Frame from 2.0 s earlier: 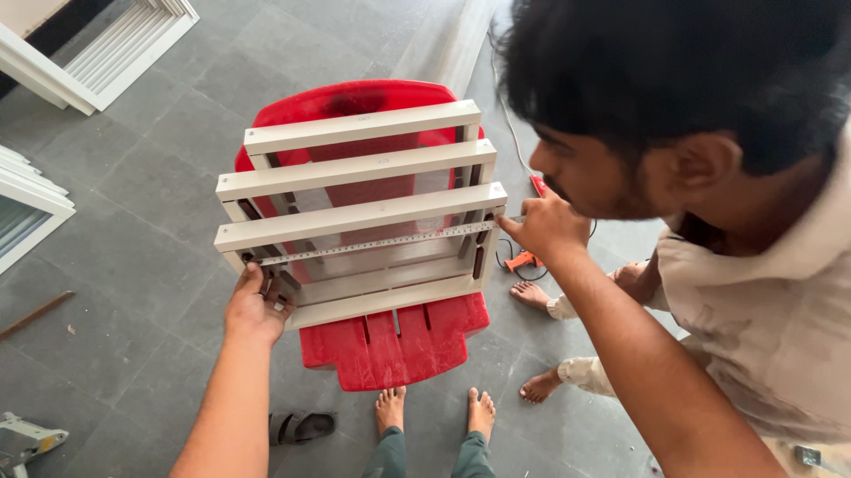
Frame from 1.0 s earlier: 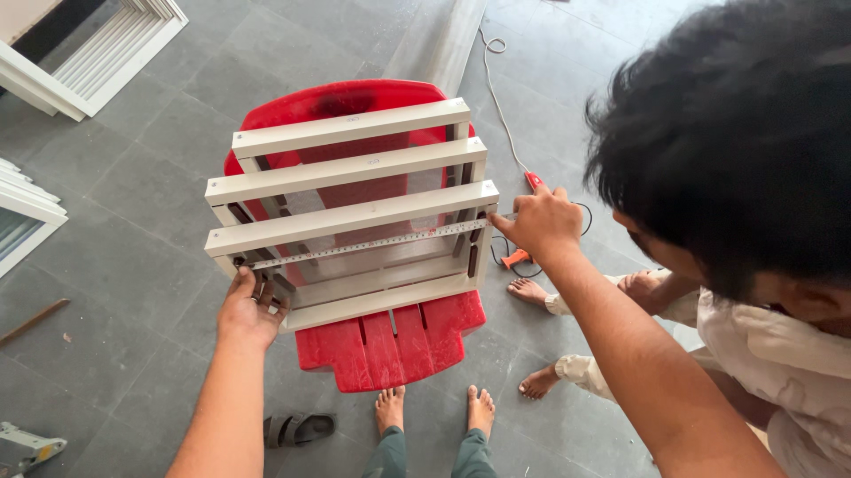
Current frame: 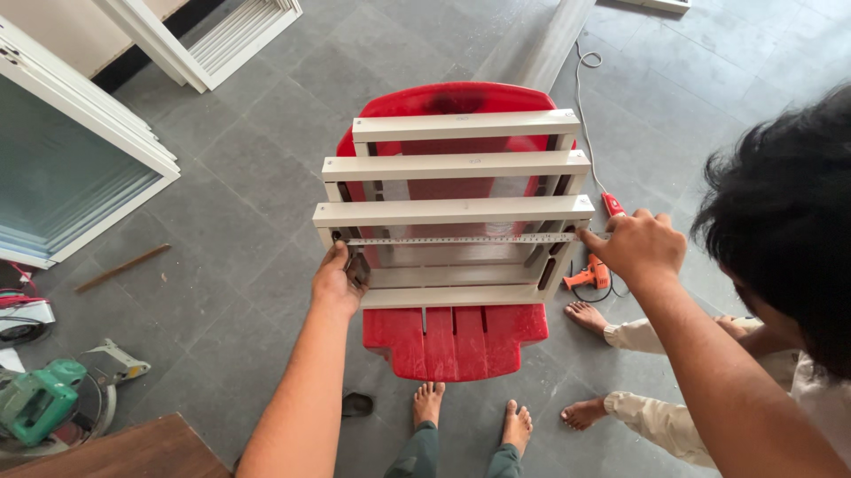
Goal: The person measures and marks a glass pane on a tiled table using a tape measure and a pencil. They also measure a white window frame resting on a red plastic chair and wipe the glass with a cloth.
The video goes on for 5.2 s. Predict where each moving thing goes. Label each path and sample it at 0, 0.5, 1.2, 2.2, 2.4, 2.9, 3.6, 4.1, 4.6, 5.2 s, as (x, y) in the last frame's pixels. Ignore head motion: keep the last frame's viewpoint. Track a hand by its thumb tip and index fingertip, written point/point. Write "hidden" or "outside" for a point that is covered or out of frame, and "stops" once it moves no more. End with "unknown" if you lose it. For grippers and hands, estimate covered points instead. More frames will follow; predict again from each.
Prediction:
tape measure: (465, 239) (467, 240) (462, 241) (459, 239) (459, 238) (435, 279) (276, 418) outside outside outside
left hand: (340, 243)/(344, 240) (339, 243)/(344, 241) (338, 245)/(341, 242) (338, 243)/(342, 241) (339, 243)/(342, 241) (296, 304)/(299, 298) outside outside outside outside
right hand: (578, 238)/(614, 233) (576, 235)/(618, 230) (580, 237)/(615, 240) (577, 232)/(616, 220) (574, 225)/(612, 203) (555, 263)/(587, 249) (418, 324)/(449, 282) (142, 386)/(186, 334) outside outside

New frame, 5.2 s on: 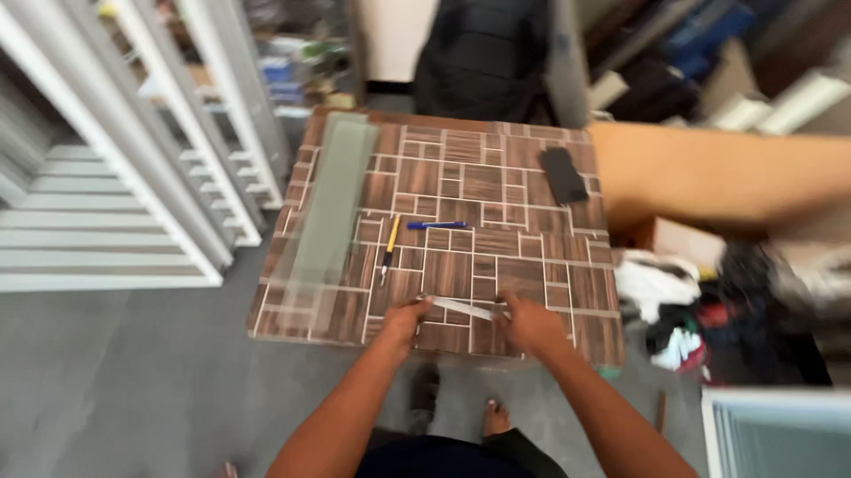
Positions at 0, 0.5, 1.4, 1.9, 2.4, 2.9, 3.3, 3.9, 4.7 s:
tape measure: (468, 309) (462, 281) (488, 253) (471, 251) (378, 394) (394, 321) (389, 304) (372, 318) (294, 447)
left hand: (431, 298)/(429, 301) (382, 305)/(380, 298) (348, 319)/(285, 306) (359, 303)/(295, 291) (379, 399)/(374, 399) (323, 326)/(316, 330) (333, 346)/(332, 350) (329, 334)/(342, 339) (281, 477)/(276, 468)
right hand: (494, 320)/(500, 303) (466, 278)/(468, 265) (479, 259)/(490, 242) (458, 257)/(468, 242) (385, 409)/(366, 391) (426, 320)/(425, 314) (415, 310)/(416, 310) (407, 313)/(408, 317) (318, 410)/(318, 408)

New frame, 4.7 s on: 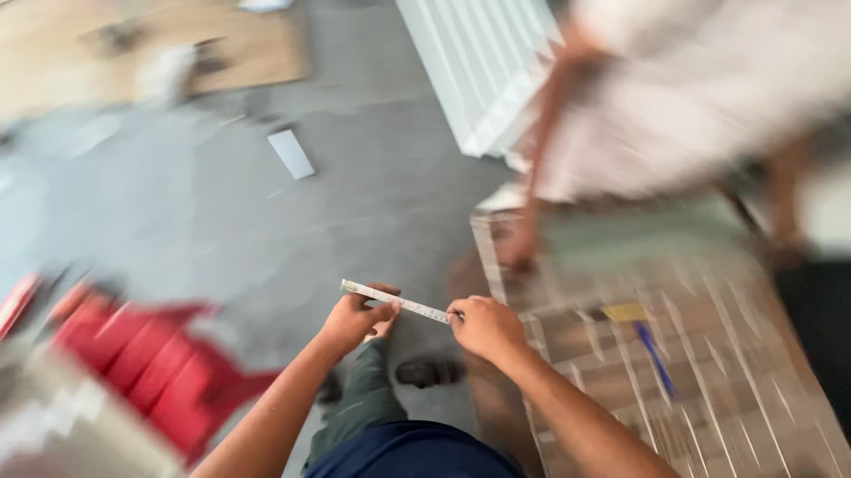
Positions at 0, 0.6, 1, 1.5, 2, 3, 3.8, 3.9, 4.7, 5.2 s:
tape measure: (415, 307) (118, 394) (50, 415) (45, 417) (54, 433) (45, 440) (43, 441) (41, 445) (32, 446) (39, 440)
left hand: (392, 307)/(392, 295) (96, 468)/(110, 458) outside outside outside outside outside outside outside outside
right hand: (452, 318)/(451, 316) (125, 347)/(131, 339) outside outside outside outside outside outside outside outside

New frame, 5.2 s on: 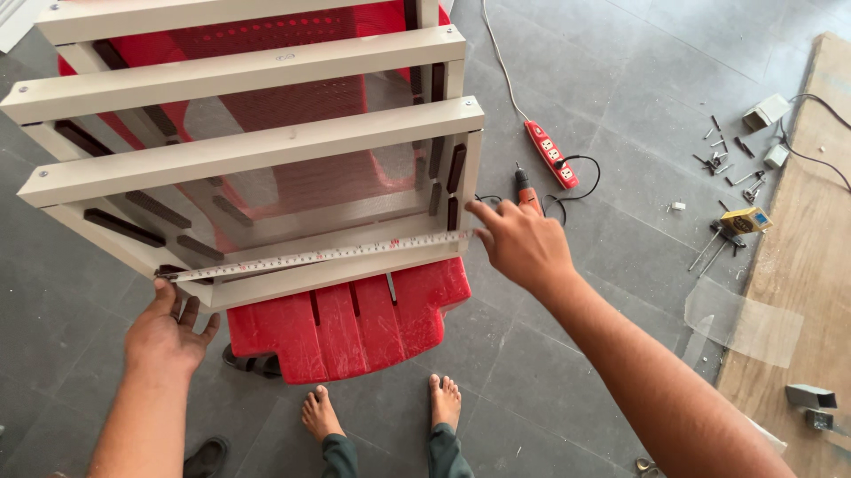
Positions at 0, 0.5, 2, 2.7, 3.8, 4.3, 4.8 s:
left hand: (162, 279)/(175, 280) (163, 278)/(177, 278) (173, 281)/(188, 274) (192, 276)/(202, 272) (182, 277)/(193, 276) stops
right hand: (480, 232)/(474, 206) (483, 239)/(456, 196) (479, 238)/(484, 224) (479, 221)/(486, 214) stops

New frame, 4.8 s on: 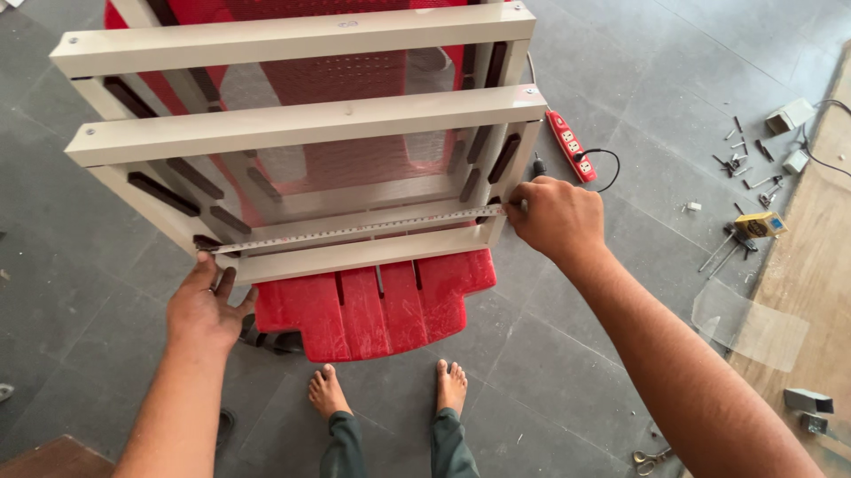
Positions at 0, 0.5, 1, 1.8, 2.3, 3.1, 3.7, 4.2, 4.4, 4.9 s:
tape measure: (362, 230) (360, 235) outside outside outside outside outside outside outside outside
left hand: (205, 254)/(213, 249) (203, 267)/(213, 260) outside outside outside outside outside outside outside outside
right hand: (510, 207)/(518, 206) (511, 216)/(521, 213) (299, 392)/(307, 371) outside outside outside outside outside outside outside

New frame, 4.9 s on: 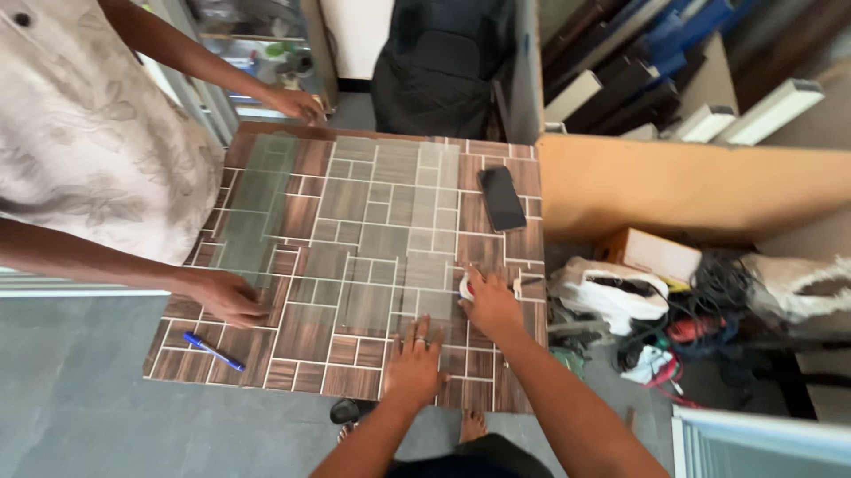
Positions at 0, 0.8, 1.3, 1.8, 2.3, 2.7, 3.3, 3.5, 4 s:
tape measure: (471, 285) (486, 268) stops
frosted glass strip: (433, 236) (433, 236) (431, 237) (442, 229) (481, 298) (413, 396) (396, 385) (403, 375) (401, 370)
left hand: (445, 375)/(438, 327) (412, 371)/(397, 341) (397, 380)/(386, 347) (423, 277)/(421, 259) (474, 320)/(476, 315) (416, 429)/(418, 421) (388, 404)/(400, 417) (387, 386)/(394, 404) (383, 376)/(388, 396)
right hand: (460, 304)/(473, 266) (419, 322)/(439, 287) (405, 309)/(443, 276) (421, 313)/(465, 274) (533, 442)/(540, 373) (540, 457)/(501, 402) (514, 425)/(477, 387) (507, 417)/(473, 375) (498, 394)/(472, 354)

